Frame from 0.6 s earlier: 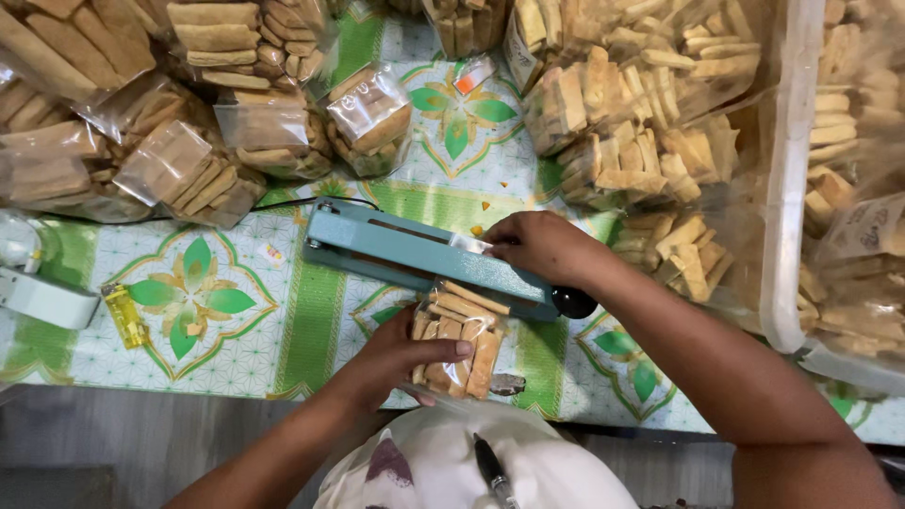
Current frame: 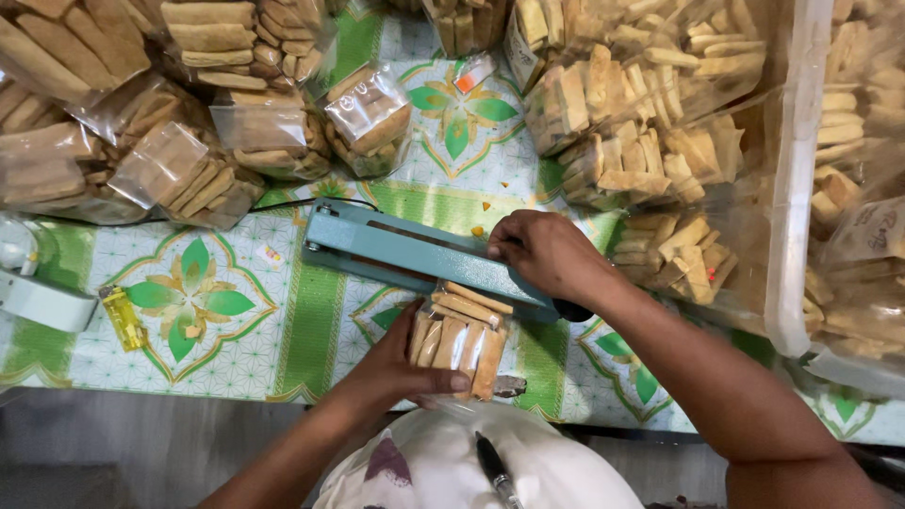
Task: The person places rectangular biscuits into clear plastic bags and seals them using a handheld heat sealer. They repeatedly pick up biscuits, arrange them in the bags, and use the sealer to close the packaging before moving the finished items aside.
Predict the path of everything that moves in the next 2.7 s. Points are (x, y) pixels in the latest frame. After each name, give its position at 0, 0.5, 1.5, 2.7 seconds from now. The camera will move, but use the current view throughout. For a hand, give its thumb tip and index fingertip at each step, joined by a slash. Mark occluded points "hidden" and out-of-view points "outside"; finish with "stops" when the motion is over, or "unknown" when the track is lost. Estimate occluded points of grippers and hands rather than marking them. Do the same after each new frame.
left hand: (461, 374)/(443, 302) (452, 381)/(429, 296) (446, 351)/(438, 291) (470, 348)/(455, 299)
right hand: (501, 250)/(498, 246) (502, 241)/(502, 239) (554, 194)/(545, 178) (532, 205)/(525, 201)

